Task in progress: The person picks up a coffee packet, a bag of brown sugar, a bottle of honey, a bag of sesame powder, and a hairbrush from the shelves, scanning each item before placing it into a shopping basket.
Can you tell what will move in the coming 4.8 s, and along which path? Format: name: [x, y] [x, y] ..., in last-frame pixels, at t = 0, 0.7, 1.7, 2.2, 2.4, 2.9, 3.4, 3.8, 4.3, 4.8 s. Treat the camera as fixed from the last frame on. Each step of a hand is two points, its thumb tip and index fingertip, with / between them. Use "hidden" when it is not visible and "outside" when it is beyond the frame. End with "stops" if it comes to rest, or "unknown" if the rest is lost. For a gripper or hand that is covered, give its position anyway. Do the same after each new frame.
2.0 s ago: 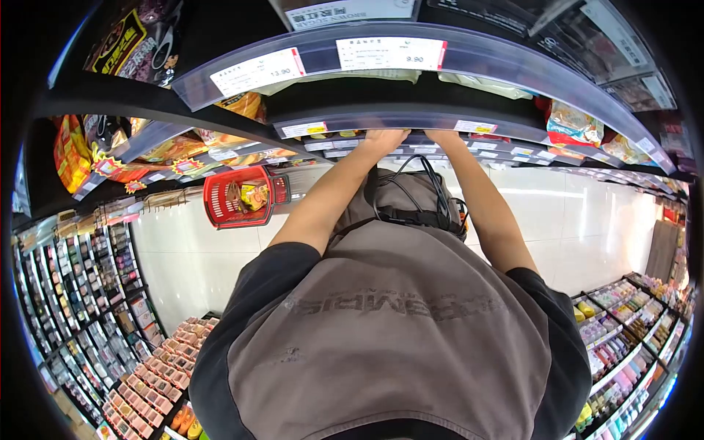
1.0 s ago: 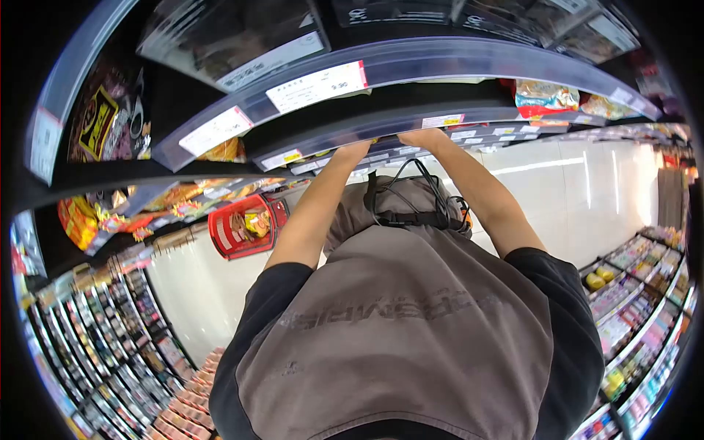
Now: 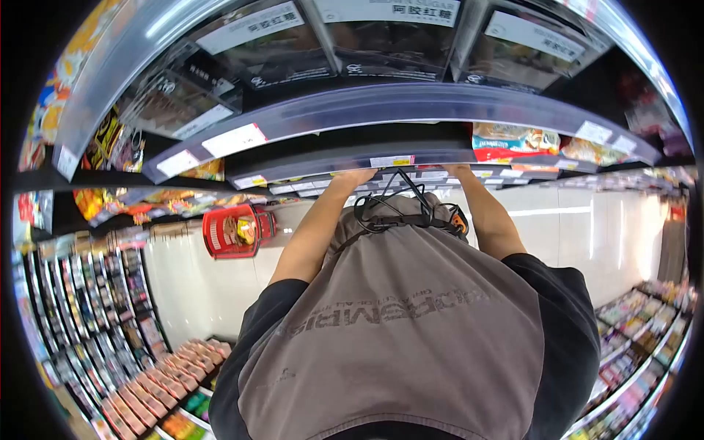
left hand: [381, 157]/[373, 141] [375, 154]/[366, 140] [346, 156]/[337, 143] [330, 161]/[325, 146] [329, 156]/[324, 145] [314, 163]/[309, 152] [307, 167]/[303, 158] [288, 170]/[286, 163] [276, 232]/[273, 220] [246, 266]/[247, 266]
right hand: [436, 156]/[441, 148] [412, 160]/[418, 146] [362, 171]/[364, 150] [361, 164]/[360, 153] [354, 166]/[353, 153] [328, 176]/[324, 160] [321, 173]/[319, 161] [294, 178]/[291, 165] [277, 194]/[272, 183] [289, 229]/[296, 223]

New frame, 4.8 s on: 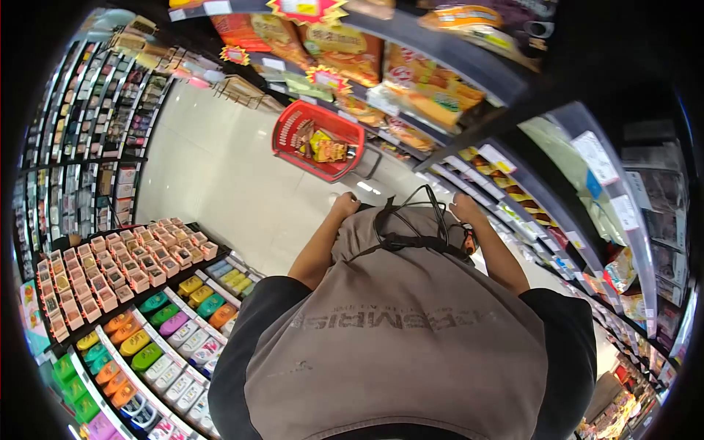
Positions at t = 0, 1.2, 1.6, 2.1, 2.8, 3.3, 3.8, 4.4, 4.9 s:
brown and yellow coffee box: [330, 152] [330, 152] [330, 152] [330, 152] [331, 147] [281, 134] [266, 96] outside outside
left hand: [357, 202]/[351, 200] [259, 218]/[259, 219] [238, 209]/[237, 208] [254, 220]/[250, 214] [255, 194]/[245, 186] [236, 164]/[234, 160] [220, 92]/[243, 67] outside outside
right hand: [450, 207]/[456, 206] [357, 187]/[360, 189] [349, 182]/[354, 185] [290, 161]/[296, 162] [321, 145]/[323, 139] [278, 131]/[290, 125] [274, 147]/[294, 127] [547, 209]/[547, 201] [533, 221]/[533, 211]

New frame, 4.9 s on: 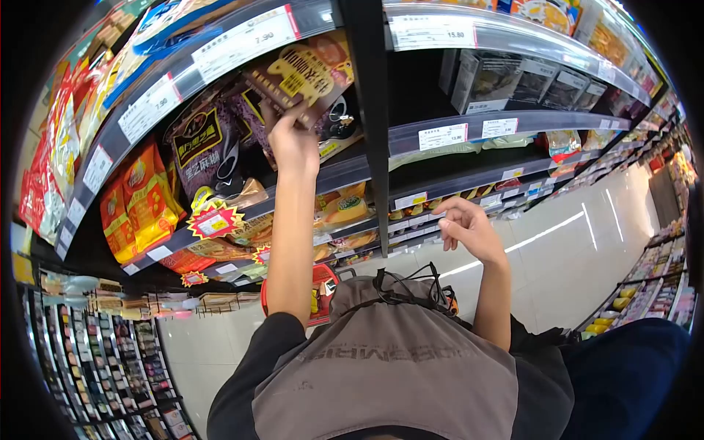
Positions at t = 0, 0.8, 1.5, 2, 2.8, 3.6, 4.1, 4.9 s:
brown and yellow coffee box: [305, 75] [430, 88] [426, 95] stops
left hand: [303, 106]/[277, 86] [385, 107]/[378, 89] [312, 259]/[307, 246] [318, 403]/[321, 401] [267, 379]/[272, 378] [300, 366]/[293, 366] [293, 372]/[291, 373] [287, 364]/[285, 366]
right hand: [441, 223]/[438, 216] [405, 240]/[406, 234] [362, 245]/[364, 248] [278, 272]/[286, 273] [247, 315]/[257, 302] [303, 307]/[307, 309] [295, 315]/[301, 312] [298, 301]/[307, 299]

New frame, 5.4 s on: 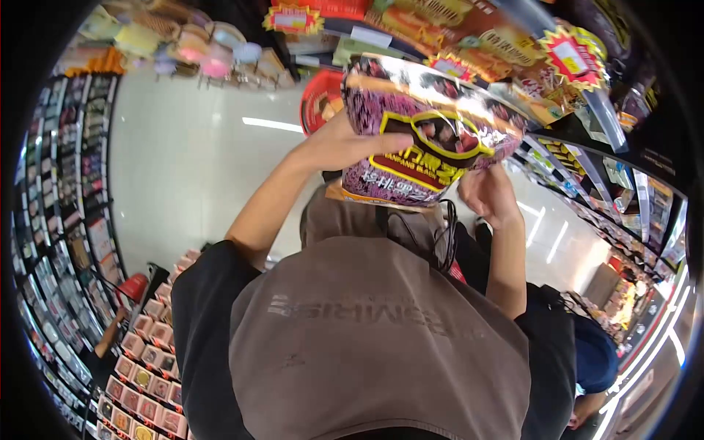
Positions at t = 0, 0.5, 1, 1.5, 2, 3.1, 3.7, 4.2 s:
purple sesame powder bag with yellow back: [424, 134] [518, 131] hidden hidden [612, 24] [598, 22] [588, 20] [585, 22]
purple sesame powder bag: [636, 99] [636, 99] [636, 99] [636, 99] [636, 99] [636, 99] [636, 90] [630, 80]
left hand: [407, 150]/[417, 117] [488, 105]/[501, 101] [636, 95]/[613, 26] unknown
right hand: [486, 158]/[466, 185] [539, 178]/[527, 147] [662, 106]/[659, 96] unknown

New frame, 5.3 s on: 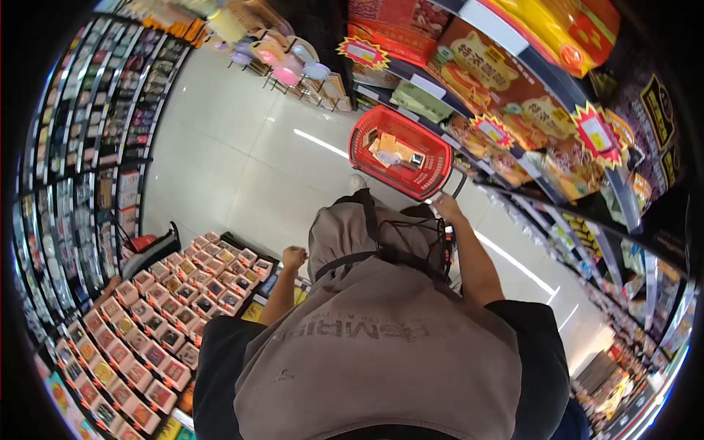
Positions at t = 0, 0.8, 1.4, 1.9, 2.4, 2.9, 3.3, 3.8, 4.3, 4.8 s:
pink round hairbrush on card: [385, 157] [385, 157] [385, 157] [385, 157] [384, 154] [391, 142] [372, 123] [343, 15] outside [193, 19]
left hand: [304, 249]/[306, 251] [337, 195]/[334, 193] [383, 236]/[375, 235] [374, 227]/[356, 218] [364, 218]/[350, 218] [351, 186]/[368, 186] [355, 173]/[370, 137] [299, 79]/[392, 95] [242, 39]/[265, 21] [201, 49]/[219, 29]
right hand: [434, 201]/[437, 202] [425, 205]/[425, 208] [418, 191]/[417, 196] [394, 160]/[402, 153] [385, 164]/[386, 163] [408, 132]/[404, 135] [415, 122]/[410, 124] outside outside [227, 4]/[235, 3]

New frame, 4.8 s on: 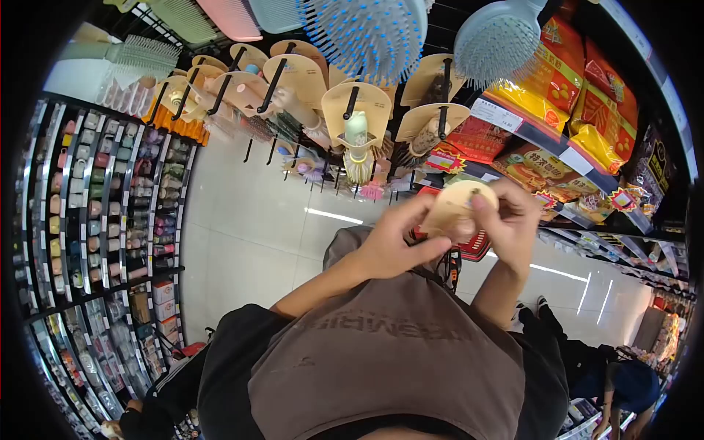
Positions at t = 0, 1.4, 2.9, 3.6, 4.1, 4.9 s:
pink round hairbrush on card: [453, 216] [436, 125] hidden hidden hidden hidden
left hand: [448, 244]/[450, 215] [426, 113]/[418, 98] [456, 316]/[454, 314] [410, 333]/[410, 333] [463, 354]/[459, 354] [484, 322]/[483, 322]
right hand: [478, 198]/[481, 197] [454, 107]/[453, 107] [509, 262]/[509, 265] [529, 260]/[529, 261] [537, 243]/[538, 239] [625, 242]/[624, 238]

